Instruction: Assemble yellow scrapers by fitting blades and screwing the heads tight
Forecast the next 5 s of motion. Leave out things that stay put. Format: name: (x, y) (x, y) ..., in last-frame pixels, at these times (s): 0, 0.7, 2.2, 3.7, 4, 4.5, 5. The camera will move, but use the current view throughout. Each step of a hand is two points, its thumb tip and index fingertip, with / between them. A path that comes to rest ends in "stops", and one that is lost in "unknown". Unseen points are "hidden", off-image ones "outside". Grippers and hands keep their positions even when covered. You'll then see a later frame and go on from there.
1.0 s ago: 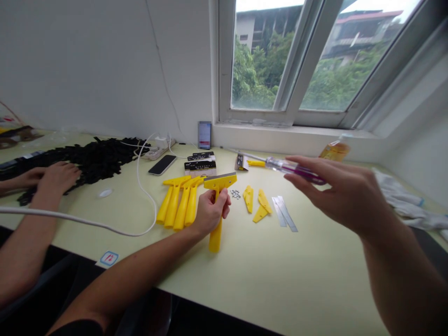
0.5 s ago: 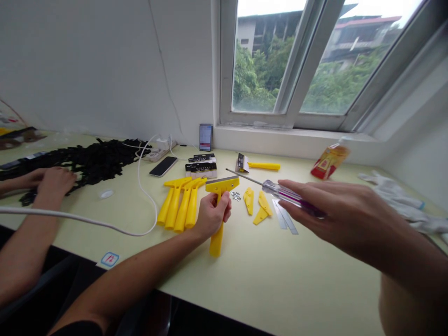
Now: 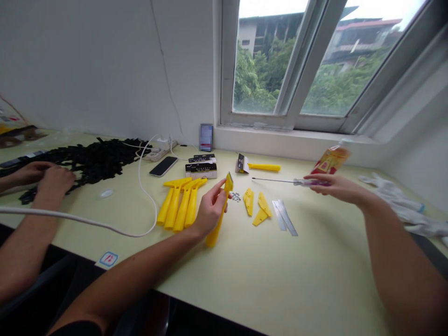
purple-handled screwdriver: (295, 182) (294, 193) stops
left hand: (227, 192)/(227, 190) (215, 180)/(215, 187) (215, 181)/(217, 192) (231, 193)/(229, 183) (232, 194)/(229, 182) (228, 191)/(224, 181) (231, 194)/(230, 183)
right hand: (308, 185)/(302, 180) (244, 194)/(239, 195) (231, 192)/(231, 194) (242, 198)/(240, 199) (241, 196)/(241, 199) (240, 185)/(240, 188) (236, 183)/(236, 185)

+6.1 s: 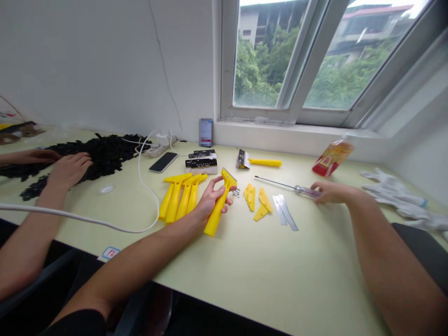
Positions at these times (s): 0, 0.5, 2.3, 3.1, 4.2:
purple-handled screwdriver: (294, 189) (308, 160) (285, 163) (284, 163) (280, 169)
right hand: (313, 197)/(310, 190) (325, 149)/(327, 147) (306, 158)/(312, 141) (306, 159)/(309, 148) (298, 169)/(297, 152)

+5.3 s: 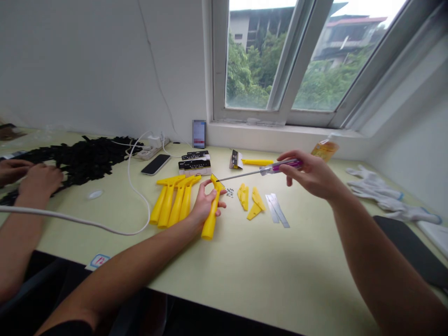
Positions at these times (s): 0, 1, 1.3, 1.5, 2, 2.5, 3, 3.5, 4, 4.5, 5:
purple-handled screwdriver: (266, 171) (283, 187) (289, 192) stops
yellow scraper with blade: (214, 205) (212, 196) (216, 197) (228, 189) (246, 171) (250, 171) (278, 147) (286, 143) (261, 153) (247, 169) (244, 183)
black and white cardboard blade sleeve: (195, 165) (195, 165) (195, 165) (195, 165) (194, 165) (202, 158) (231, 155) (254, 160) (258, 160) (251, 145) (245, 147)
left hand: (218, 188)/(214, 181) (220, 186)/(209, 187) (228, 192)/(218, 192) (225, 183)/(222, 184) (213, 169)/(200, 152) (211, 167)/(201, 145) (234, 166)/(237, 131) (265, 182)/(271, 144) (266, 182)/(278, 142) (267, 165)/(253, 120) (263, 158)/(247, 134)
right hand: (279, 167)/(279, 162) (245, 183)/(240, 174) (231, 181)/(229, 178) (242, 174)/(244, 175) (260, 158)/(263, 160) (264, 155)/(268, 158) (300, 136)/(304, 140) (305, 134)/(308, 139) (263, 156)/(265, 160) (270, 159)/(267, 138) (249, 171)/(245, 156)

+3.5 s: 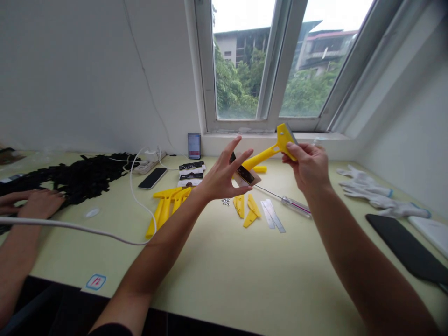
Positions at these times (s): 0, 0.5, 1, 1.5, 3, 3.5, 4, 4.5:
yellow scraper with blade: (270, 151) (247, 163) (233, 179) (233, 192) (243, 172) stops
black and white cardboard blade sleeve: (242, 169) (245, 169) (237, 156) (233, 158) (233, 172) stops
left hand: (254, 189)/(256, 153) (255, 188)/(260, 152) (254, 173)/(236, 133) (251, 166)/(235, 145) (231, 176)/(232, 171) stops
right hand: (287, 142)/(291, 146) (251, 165)/(253, 168) (256, 167)/(253, 148) (238, 179)/(235, 165) (254, 175)/(257, 167) (246, 174)/(245, 168) (248, 174)/(246, 168) (253, 173)/(247, 167)

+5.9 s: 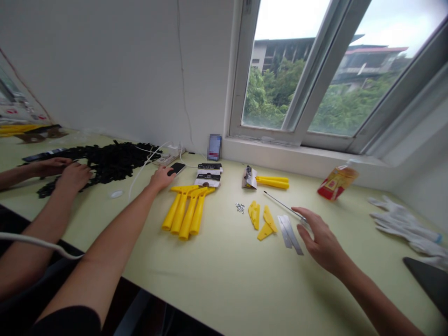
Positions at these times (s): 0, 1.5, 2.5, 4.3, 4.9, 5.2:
left hand: (175, 174)/(173, 170) (174, 178)/(170, 169) (176, 176)/(172, 172) (192, 170)/(191, 170) (214, 191)/(208, 189) (214, 208)/(208, 202)
right hand: (299, 225)/(293, 210) (296, 229)/(291, 214) (296, 229)/(292, 214) (299, 328)/(259, 286) (255, 231)/(242, 228) (260, 217)/(252, 217)

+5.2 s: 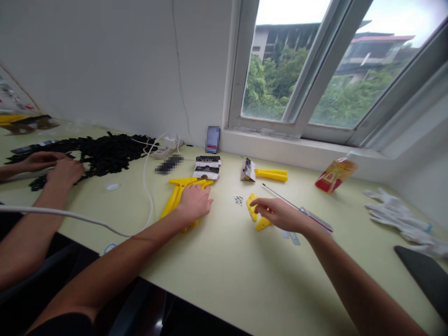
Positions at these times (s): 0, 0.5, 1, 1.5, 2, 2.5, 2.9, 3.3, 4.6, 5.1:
yellow scraper handle: (199, 201) (205, 204) (261, 141) (254, 157) (257, 166) (258, 171) (259, 171) (256, 181) (250, 214) (231, 190)
metal scraper blade: hidden hidden hidden (285, 217) (286, 221) (287, 224) (286, 219) (299, 196) (283, 193) (253, 168)
left hand: (213, 200)/(207, 195) (214, 198)/(219, 193) (254, 132)/(258, 114) (259, 147)/(260, 125) (261, 157)/(263, 137) (263, 160)/(265, 141) (264, 161)/(262, 140) (263, 172)/(256, 148) (285, 188)/(280, 198) (254, 164)/(253, 173)
right hand: (259, 209)/(251, 209) (280, 208)/(276, 210) (277, 205)/(273, 204) (286, 220)/(284, 209) unknown

